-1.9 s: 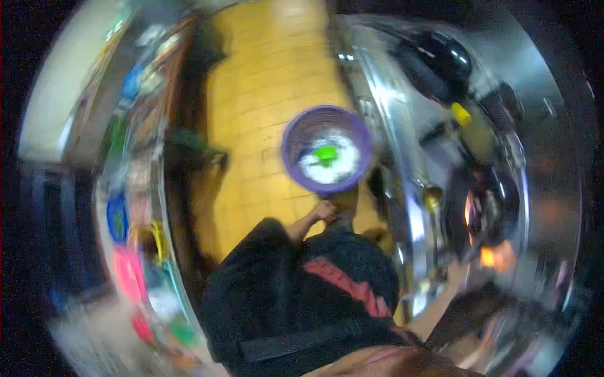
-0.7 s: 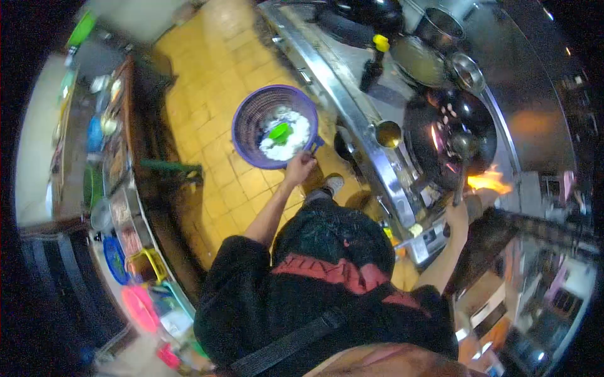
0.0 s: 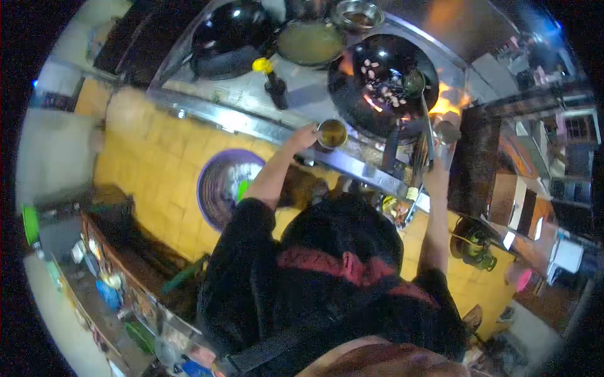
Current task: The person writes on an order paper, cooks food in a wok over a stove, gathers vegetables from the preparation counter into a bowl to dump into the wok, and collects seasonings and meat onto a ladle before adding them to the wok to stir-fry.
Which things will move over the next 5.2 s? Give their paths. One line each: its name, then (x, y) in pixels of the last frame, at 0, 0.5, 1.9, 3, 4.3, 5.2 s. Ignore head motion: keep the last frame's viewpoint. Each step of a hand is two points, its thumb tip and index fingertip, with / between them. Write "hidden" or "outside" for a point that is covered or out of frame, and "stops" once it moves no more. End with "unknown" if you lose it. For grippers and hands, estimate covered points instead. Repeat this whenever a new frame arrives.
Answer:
long metal ladle: (425, 113) (425, 124) (435, 107) hidden hidden hidden
small metal oil mug: (331, 134) (385, 71) (354, 122) hidden hidden hidden
gray plastic colander bowl: (168, 351) (168, 351) (168, 351) (168, 351) (177, 350) (112, 277)
left hand: (322, 131)/(317, 124) (374, 64)/(378, 53) (340, 122)/(332, 121) (267, 343)/(269, 343) (179, 358)/(186, 365) (109, 287)/(113, 288)
right hand: (428, 166)/(436, 148) (428, 170)/(436, 159) (431, 153)/(438, 138) (221, 188)/(214, 172) (114, 245)/(112, 241) (100, 256)/(99, 259)

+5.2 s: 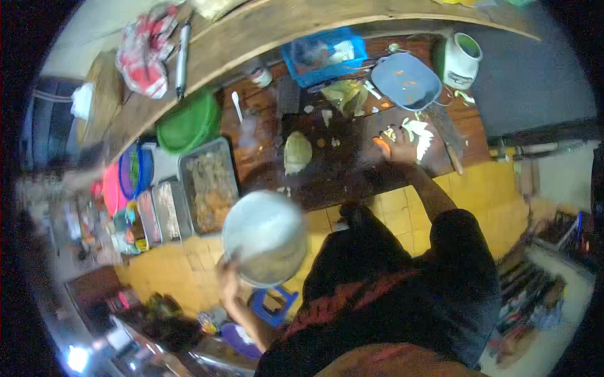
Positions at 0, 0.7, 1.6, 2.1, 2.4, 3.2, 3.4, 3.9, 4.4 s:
gray plastic colander bowl: (265, 238) (370, 191) (372, 211) (368, 198) (367, 196) (343, 229) (324, 232) (255, 274) (197, 283)
chopped cabbage and carrots: (406, 139) (422, 147) (381, 201) (373, 191) (374, 187) (350, 221) (330, 227) (260, 274) (198, 278)
left hand: (236, 255)/(237, 248) (348, 212)/(340, 214) (363, 244)/(361, 241) (360, 238)/(355, 239) (357, 232)/(353, 233) (337, 267)/(336, 265) (317, 271)/(315, 267) (251, 300)/(249, 297) (201, 306)/(202, 305)
right hand: (382, 145)/(384, 130) (395, 159)/(393, 151) (394, 153)/(385, 128) (391, 144)/(391, 140) (384, 158)/(378, 152) (398, 157)/(388, 148) (404, 147)/(398, 139) (299, 190)/(299, 185) (124, 222)/(121, 215)

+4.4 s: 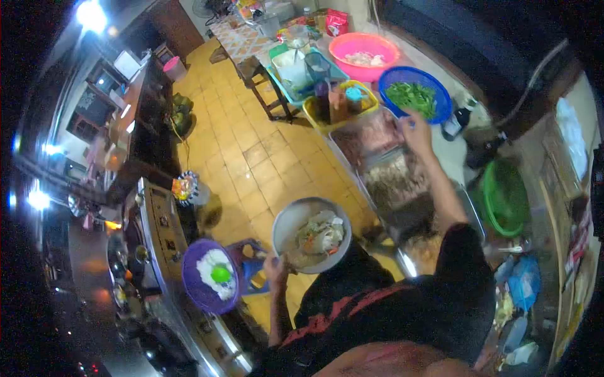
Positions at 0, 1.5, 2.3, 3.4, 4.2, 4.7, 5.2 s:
gray plastic colander bowl: (311, 235) (175, 154) (104, 248) (256, 245) (460, 300) (467, 293) (467, 293)
chopped cabbage and carrots: (320, 235) hidden hidden hidden hidden hidden (110, 247)
handful of leafy greens: (412, 98) (157, 155) hidden hidden hidden hidden hidden
left hand: (282, 254)/(283, 253) (175, 175)/(176, 178) (139, 261)/(142, 263) (265, 225)/(290, 230) (324, 184)/(330, 186) (323, 203)/(330, 205) (258, 239)/(263, 244)
right hand: (402, 117)/(406, 108) (183, 145)/(178, 144) (102, 239)/(104, 241) (228, 241)/(231, 243) (440, 300)/(446, 304) (296, 333)/(302, 341) (118, 227)/(114, 224)

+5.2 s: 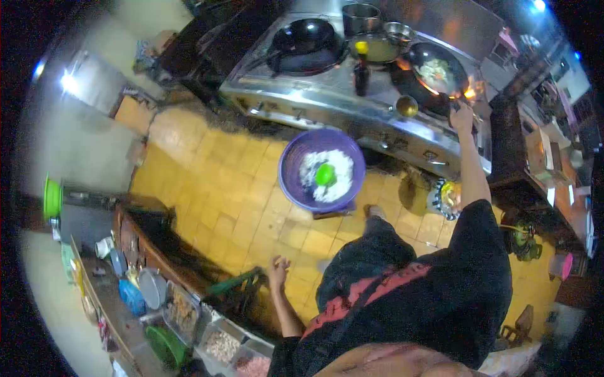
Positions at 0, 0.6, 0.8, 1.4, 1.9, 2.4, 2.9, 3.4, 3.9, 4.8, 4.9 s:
long metal ladle: (454, 96) (469, 78) (470, 86) (456, 82) (476, 91) (476, 90) (470, 90) (473, 88) (486, 86) hidden hidden
black stir-fry wok: (437, 71) (437, 71) (437, 71) (439, 70) (442, 80) (453, 75) (439, 77) (454, 72) (442, 75) stops
chopped cabbage and carrots: (435, 74) (449, 64) (449, 59) (443, 60) (455, 69) (459, 64) (448, 64) (457, 66) (450, 68) (435, 79) (435, 79)
handful of leafy greens: hidden (452, 56) (450, 57) (436, 67) (455, 76) (462, 73) (450, 76) (464, 73) (453, 60) hidden hidden
left hand: (283, 258)/(280, 254) (413, 144)/(410, 141) (441, 129)/(440, 131) (462, 111)/(460, 112) (459, 112)/(461, 117) (475, 119)/(475, 123) (455, 106)/(455, 110) (475, 112)/(475, 116) (451, 116)/(449, 118) (385, 231)/(379, 231) (376, 248)/(373, 247)
right hand: (452, 107)/(460, 101) (482, 107)/(484, 98) (490, 117)/(490, 111) (469, 110)/(471, 106) (500, 117)/(496, 111) (496, 121)/(493, 116) (485, 106)/(483, 107) (495, 117)/(492, 113) (504, 128)/(505, 113) (457, 120)/(457, 119) (452, 119)/(455, 113)

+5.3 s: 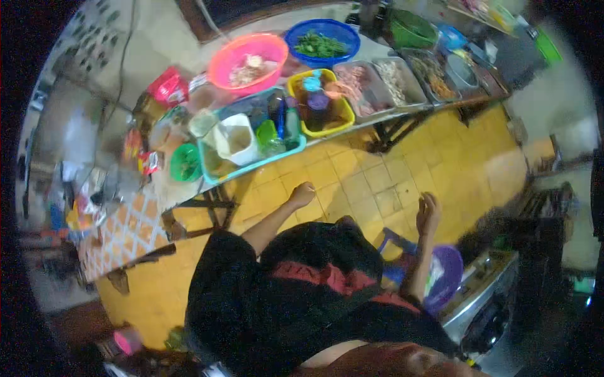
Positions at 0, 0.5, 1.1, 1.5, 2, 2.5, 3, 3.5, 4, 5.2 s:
handful of shredded white mushrooms: hidden (246, 77) (246, 77) (246, 77) (248, 72) (246, 69) (243, 68) (322, 81) outside outside
left hand: (314, 192)/(314, 189) (268, 234)/(270, 232) (287, 211)/(287, 210) (282, 230)/(282, 228) (245, 225)/(247, 224) (236, 232)/(239, 232) (244, 246)/(247, 246) (257, 207)/(258, 210) (326, 226)/(323, 227) outside
right hand: (423, 198)/(423, 192) (318, 45)/(317, 39) (315, 47)/(310, 41) (308, 40)/(306, 39) (244, 87)/(240, 83) (247, 69)/(242, 63) (246, 79)/(247, 79) (327, 76)/(324, 72) outside outside

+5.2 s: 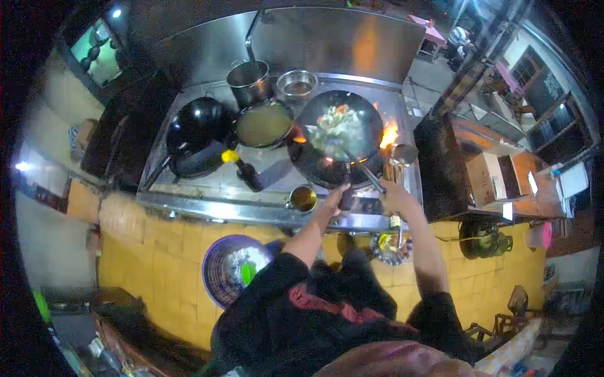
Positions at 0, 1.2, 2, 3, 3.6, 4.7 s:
long metal ladle: (360, 165) (390, 153) (324, 116) (355, 145) (354, 141) (363, 144)
chopped cabbage and carrots: (336, 130) (358, 128) (328, 122) (338, 125) stops
handful of shredded white mushrooms: (338, 135) (356, 133) (334, 122) (344, 125) stops
left hand: (348, 180)/(353, 188) (352, 191)/(350, 192) (300, 236)/(302, 237) (322, 226)/(319, 227) stops
right hand: (384, 191)/(381, 180) (418, 197)/(417, 178) (354, 158)/(356, 143) (377, 185)/(382, 175) (381, 187)/(383, 177) (399, 186)/(399, 175)

